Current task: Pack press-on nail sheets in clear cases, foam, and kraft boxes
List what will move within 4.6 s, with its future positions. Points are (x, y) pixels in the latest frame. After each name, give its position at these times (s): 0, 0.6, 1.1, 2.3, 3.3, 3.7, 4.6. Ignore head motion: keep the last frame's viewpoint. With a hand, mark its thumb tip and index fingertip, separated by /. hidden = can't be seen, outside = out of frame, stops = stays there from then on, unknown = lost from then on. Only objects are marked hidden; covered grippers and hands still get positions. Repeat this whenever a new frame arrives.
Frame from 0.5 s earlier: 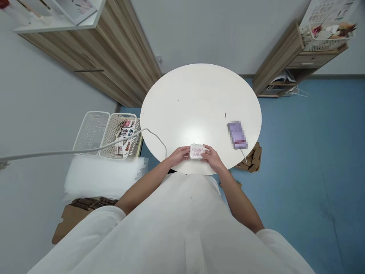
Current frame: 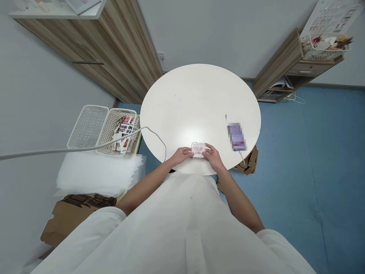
clear case of pink press-on nails: (198, 150) (198, 150) (198, 147) (156, 134) (150, 127) stops
left hand: (194, 154)/(193, 151) (195, 155)/(195, 152) (193, 152)/(191, 144) (160, 143)/(157, 132) (149, 138)/(147, 127) (151, 143)/(145, 132) (108, 190)/(102, 187)
right hand: (202, 153)/(204, 144) (201, 152)/(204, 144) (202, 150)/(206, 142) (157, 135)/(159, 132) (153, 134)/(160, 123) (153, 139)/(162, 123) (120, 181)/(118, 178)

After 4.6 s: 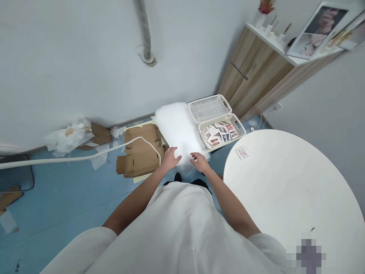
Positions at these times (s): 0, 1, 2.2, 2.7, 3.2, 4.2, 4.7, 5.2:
white foam wrapping sheet: (180, 133) (176, 127) (179, 133) (194, 143) (238, 167) (264, 205) (264, 207) (266, 200)
left hand: (181, 156)/(178, 148) (186, 141)/(186, 144) (182, 143)/(179, 140) unknown
right hand: (191, 160)/(190, 155) (183, 152)/(183, 141) (196, 139)/(190, 134) (219, 162)/(213, 151) (261, 204)/(256, 188) (284, 211)/(281, 204) (291, 208)/(296, 206) (249, 212)/(261, 209)

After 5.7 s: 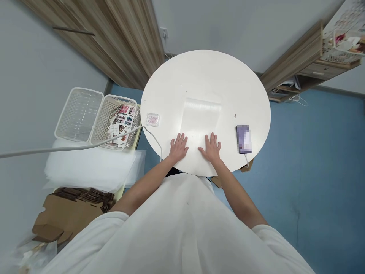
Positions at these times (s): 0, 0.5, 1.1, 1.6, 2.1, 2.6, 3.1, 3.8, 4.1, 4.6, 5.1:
clear case of pink press-on nails: (152, 119) (152, 119) (166, 125) (197, 140) (193, 152) (193, 152) (193, 152) (192, 153) (196, 137) (190, 157) (191, 152)
white foam wrapping sheet: (198, 129) (199, 132) (199, 132) (199, 132) (199, 132) (195, 142) (198, 138) (197, 138) (199, 129) (194, 141) (190, 143)
left hand: (187, 148)/(188, 138) (153, 128)/(147, 120) (161, 132)/(163, 126) (188, 146)/(193, 141) (185, 158)/(187, 149) (179, 159)/(180, 160) (179, 146)/(182, 142) (187, 159)/(191, 153) (192, 143)/(195, 137) (187, 161)/(189, 156) (187, 148)/(188, 145)
right hand: (199, 147)/(206, 136) (165, 130)/(170, 123) (170, 136)/(172, 127) (200, 152)/(200, 142) (202, 165)/(202, 153) (203, 166)/(202, 168) (207, 153)/(205, 149) (193, 161)/(194, 154) (199, 145)/(198, 138) (192, 163)/(194, 158) (197, 150)/(197, 148)

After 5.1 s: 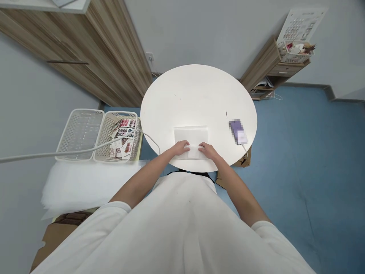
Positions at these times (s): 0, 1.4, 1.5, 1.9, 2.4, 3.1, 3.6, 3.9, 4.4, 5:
white foam wrapping sheet: (192, 143) (196, 137) (196, 137) (195, 138) (191, 137) (189, 139) (190, 140) (191, 139) (201, 143) (202, 138)
left hand: (190, 149)/(190, 146) (189, 159)/(194, 150) (190, 159)/(194, 150) (191, 159)/(195, 150) (189, 151)/(189, 150) (177, 147)/(178, 144) (189, 152)/(189, 141) (191, 153)/(192, 142) (198, 162)/(199, 150) (195, 143)/(195, 145)
right hand: (199, 148)/(199, 147) (213, 118)/(210, 116) (213, 123)/(213, 120) (198, 162)/(197, 150) (198, 150)/(198, 149) (199, 141)/(200, 142) (194, 145)/(194, 138) (193, 154)/(192, 146) (201, 163)/(201, 155) (208, 146)/(206, 145)

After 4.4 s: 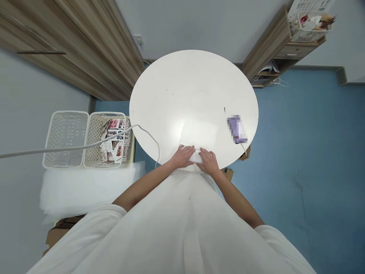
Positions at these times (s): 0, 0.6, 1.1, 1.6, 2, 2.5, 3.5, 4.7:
white foam wrapping sheet: (197, 144) (198, 139) (197, 137) (198, 139) (198, 139) (196, 140) (194, 139) (183, 144)
left hand: (194, 163)/(196, 151) (191, 144)/(191, 146) (184, 141)/(181, 141) (195, 149)/(200, 143) (195, 148)/(199, 143) (194, 151)/(198, 145) (193, 155)/(198, 149) (177, 153)/(176, 154)
right hand: (197, 164)/(198, 155) (204, 148)/(203, 146) (207, 142)/(207, 144) (207, 143)/(209, 140) (207, 144)/(212, 143) (209, 148)/(211, 150) (200, 149)/(202, 141) (190, 154)/(189, 143)

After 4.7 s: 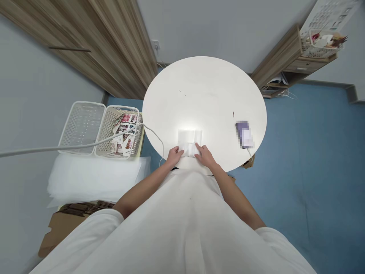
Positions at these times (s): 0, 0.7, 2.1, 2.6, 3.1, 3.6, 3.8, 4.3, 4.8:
left hand: (184, 152)/(183, 153) (196, 160)/(198, 155) (194, 163)/(194, 149) (191, 153)/(191, 149) (191, 148)/(191, 142) (192, 152)/(190, 142) (192, 151)/(189, 143) (189, 149)/(184, 144) (182, 147)/(181, 142)
right hand: (196, 154)/(196, 144) (197, 150)/(196, 144) (195, 162)/(194, 152) (194, 151)/(195, 151) (197, 149)/(196, 143) (195, 157)/(197, 147) (196, 158)/(198, 148) (201, 151)/(202, 144) (189, 149)/(190, 143)

